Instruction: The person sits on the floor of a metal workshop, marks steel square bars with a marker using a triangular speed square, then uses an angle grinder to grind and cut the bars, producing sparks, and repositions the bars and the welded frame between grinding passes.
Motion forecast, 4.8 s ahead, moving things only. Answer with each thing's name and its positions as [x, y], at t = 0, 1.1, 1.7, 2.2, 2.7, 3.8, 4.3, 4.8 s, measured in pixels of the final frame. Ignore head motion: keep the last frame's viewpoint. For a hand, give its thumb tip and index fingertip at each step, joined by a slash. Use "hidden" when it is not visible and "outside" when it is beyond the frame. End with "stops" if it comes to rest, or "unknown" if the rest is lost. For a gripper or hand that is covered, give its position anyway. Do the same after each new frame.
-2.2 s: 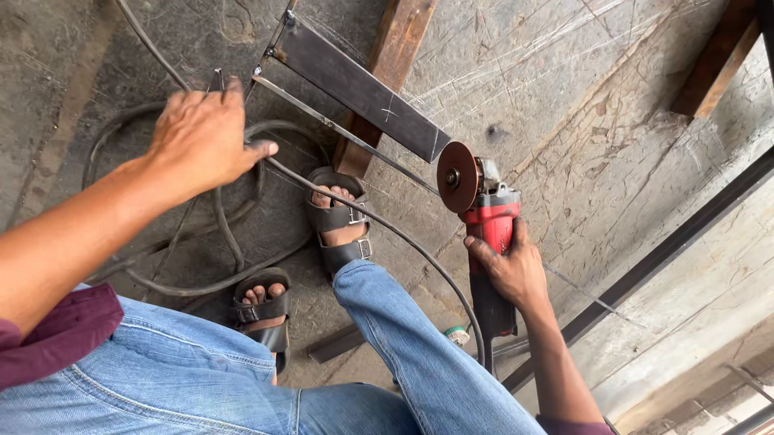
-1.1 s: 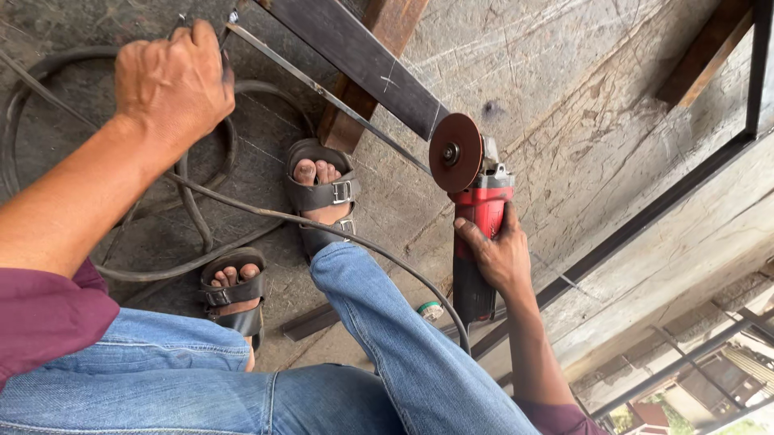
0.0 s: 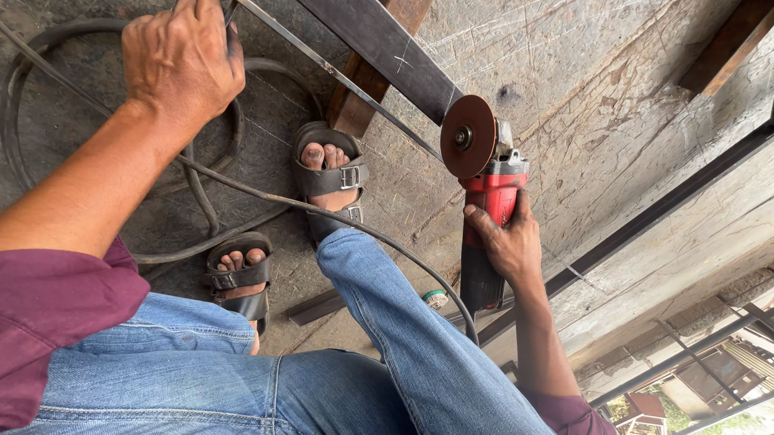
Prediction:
red and black angle grinder: [490, 203] [489, 204] [486, 202] [483, 208] [485, 202] [484, 209] [491, 199] [498, 185]
left hand: [218, 29]/[207, 28] [217, 41]/[210, 38] [224, 27]/[207, 29] [218, 34]/[200, 29] [219, 39]/[201, 48] [229, 38]/[209, 49] [229, 41]/[211, 52] [233, 42]/[215, 55]
right hand: [467, 210]/[502, 191] [466, 211]/[505, 193] [462, 207]/[498, 187] [459, 212]/[497, 187] [461, 204]/[497, 184] [460, 210]/[500, 190] [465, 199]/[505, 180] [473, 185]/[514, 164]

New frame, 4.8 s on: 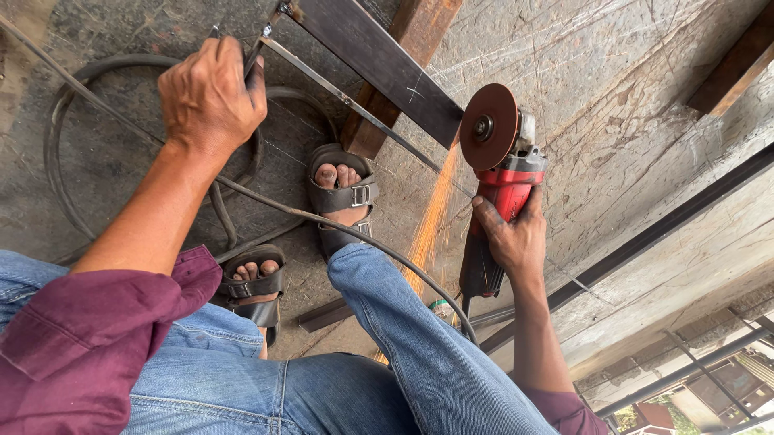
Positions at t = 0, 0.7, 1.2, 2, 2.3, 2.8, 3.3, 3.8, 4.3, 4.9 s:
red and black angle grinder: [501, 199] [494, 223] [492, 226] [490, 215] [492, 209] [493, 207] [497, 196] [495, 201] [488, 203] [492, 195]
left hand: [251, 62]/[234, 74] [257, 62]/[239, 72] [257, 61]/[239, 73] [262, 62]/[242, 70] [264, 62]/[243, 68] [266, 65]/[245, 70] [266, 67]/[247, 69] [267, 67]/[249, 69] [269, 63]/[251, 62] [275, 60]/[256, 58]
right hand: [477, 200]/[518, 179] [472, 223]/[512, 203] [469, 228]/[506, 207] [465, 217]/[503, 202] [468, 212]/[509, 192] [468, 210]/[507, 198] [474, 199]/[514, 182] [469, 205]/[506, 189] [466, 206]/[507, 189] [468, 198]/[501, 188]

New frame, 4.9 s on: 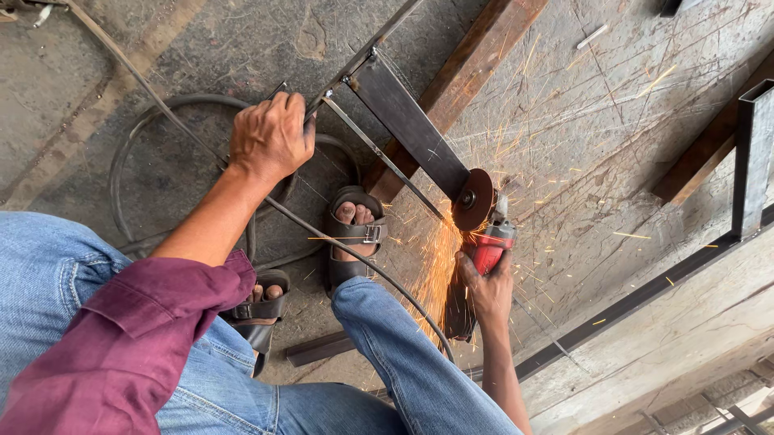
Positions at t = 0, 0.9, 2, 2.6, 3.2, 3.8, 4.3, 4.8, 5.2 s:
red and black angle grinder: [483, 254] [487, 250] [498, 246] stops
right hand: [461, 254]/[491, 249] [467, 253]/[498, 243] [473, 250]/[514, 237] [476, 248]/[518, 234] [476, 245]/[517, 228] [476, 247]/[513, 233] [473, 248]/[509, 232] [473, 249]/[510, 233] [472, 249]/[503, 233]

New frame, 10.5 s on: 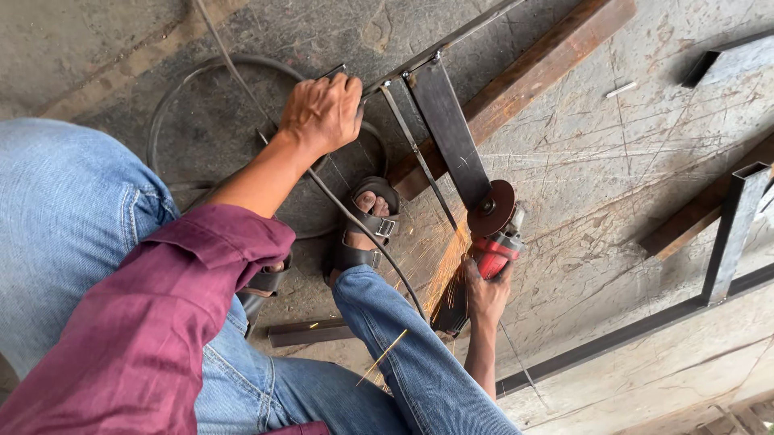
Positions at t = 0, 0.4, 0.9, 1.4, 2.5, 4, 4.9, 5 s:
red and black angle grinder: [489, 260] [490, 261] [495, 256] [501, 253] [468, 270] [460, 270] [544, 417] outside
small dark metal piece: hidden hidden hidden hidden hidden hidden [172, 190] [128, 215]
left hand: [362, 102]/[350, 93] [363, 99]/[349, 96] [363, 99]/[351, 95] [371, 99]/[358, 90] [351, 96]/[337, 93] [330, 98]/[312, 97] [212, 200]/[154, 177] [174, 222]/[119, 198]
right hand: [466, 258]/[503, 251] [468, 260]/[499, 251] [473, 256]/[510, 250] [479, 254]/[513, 244] [448, 269]/[485, 268] [440, 274]/[478, 275] [566, 419]/[529, 395] outside/[524, 414]

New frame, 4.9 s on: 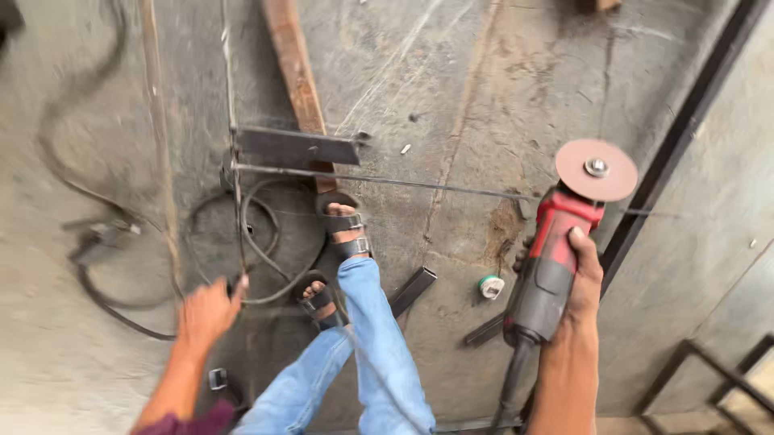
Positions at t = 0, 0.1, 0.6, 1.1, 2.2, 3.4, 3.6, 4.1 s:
red and black angle grinder: [560, 244] [566, 264] [581, 356] [651, 398] [743, 276] outside outside outside
small dark metal piece: [231, 286] [222, 312] [258, 183] outside outside outside hidden hidden
left hand: [248, 277]/[224, 286] [238, 300]/[218, 307] [287, 180]/[255, 182] outside outside outside outside outside
right hand: [573, 232]/[540, 236] [589, 254]/[550, 254] [604, 355]/[563, 334] [678, 414]/[632, 366] outside/[719, 258] outside outside outside

